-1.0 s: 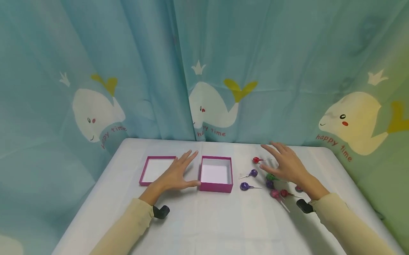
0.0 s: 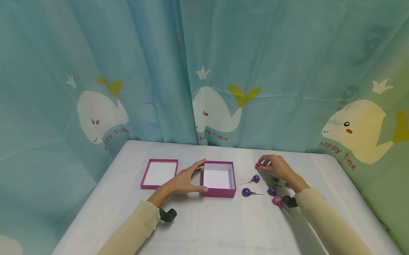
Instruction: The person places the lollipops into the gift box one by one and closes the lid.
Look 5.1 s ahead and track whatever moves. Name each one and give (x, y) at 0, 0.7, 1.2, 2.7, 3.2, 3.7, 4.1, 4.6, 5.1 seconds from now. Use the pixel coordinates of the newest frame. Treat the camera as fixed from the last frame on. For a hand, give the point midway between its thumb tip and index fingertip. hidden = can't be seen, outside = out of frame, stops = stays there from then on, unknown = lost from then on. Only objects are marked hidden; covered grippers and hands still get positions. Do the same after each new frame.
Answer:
red lollipop: (259, 166) (259, 166) (256, 161) (212, 175) (210, 183) stops
right hand: (259, 167) (260, 167) (256, 162) (212, 176) (210, 185) (209, 186) (209, 185) (216, 174) (242, 168)

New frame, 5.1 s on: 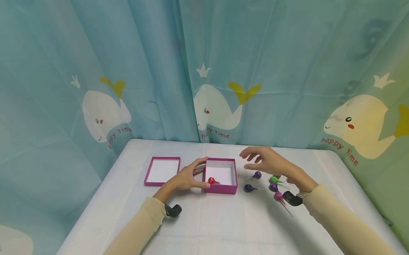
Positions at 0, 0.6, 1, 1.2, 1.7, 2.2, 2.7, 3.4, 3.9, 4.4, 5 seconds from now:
pink lollipop: (291, 180) (291, 180) (291, 180) (291, 180) (291, 179) (291, 179) (292, 179) (289, 161) (271, 151) (245, 149) (218, 161)
right hand: (243, 164) (285, 168) (290, 173) (289, 176) (291, 181) (291, 181) (292, 181) (288, 163) (270, 154) (244, 151) (217, 162)

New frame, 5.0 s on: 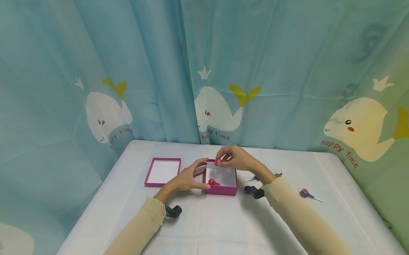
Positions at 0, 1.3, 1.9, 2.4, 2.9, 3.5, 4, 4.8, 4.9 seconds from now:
pink lollipop: (218, 162) (212, 176) stops
right hand: (217, 164) (211, 178) (210, 178) (213, 172) (226, 165) (254, 167) (257, 170) (257, 177) (257, 178)

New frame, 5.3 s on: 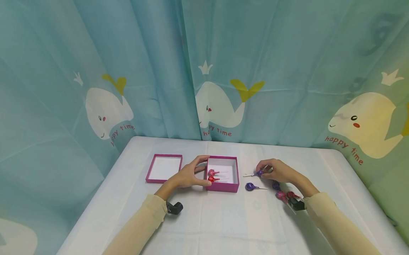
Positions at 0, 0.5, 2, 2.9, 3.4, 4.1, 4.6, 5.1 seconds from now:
purple lollipop: (259, 173) (259, 173) (228, 162) (224, 172) (224, 173) (225, 173) (228, 173) (228, 172)
right hand: (259, 175) (260, 175) (228, 164) (223, 174) (223, 176) (222, 178) (222, 171) (224, 165)

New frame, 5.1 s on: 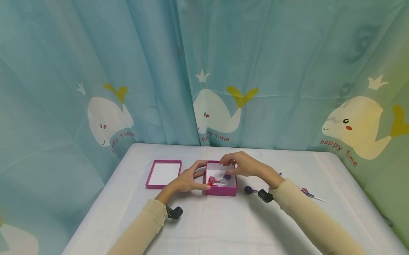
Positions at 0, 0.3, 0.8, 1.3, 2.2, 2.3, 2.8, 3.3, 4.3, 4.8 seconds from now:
purple lollipop: (249, 190) (249, 190) (249, 190) (249, 190) (248, 189) (247, 189) (247, 189) (249, 187) (227, 161) (217, 167)
right hand: (222, 170) (227, 167) (241, 168) (247, 175) (248, 192) (248, 192) (248, 192) (250, 189) (227, 163) (216, 169)

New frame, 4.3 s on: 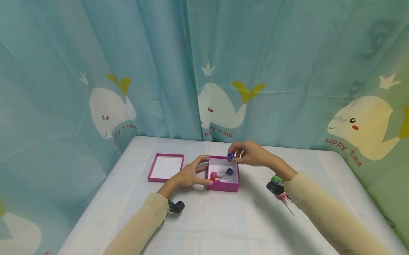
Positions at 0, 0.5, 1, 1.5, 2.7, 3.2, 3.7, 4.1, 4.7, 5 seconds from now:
purple lollipop: (231, 157) (220, 162) (217, 169) (216, 169) (214, 170) stops
right hand: (230, 159) (219, 164) (217, 170) (215, 170) (215, 170) (219, 168) (228, 163) (243, 160) (275, 171) (285, 183)

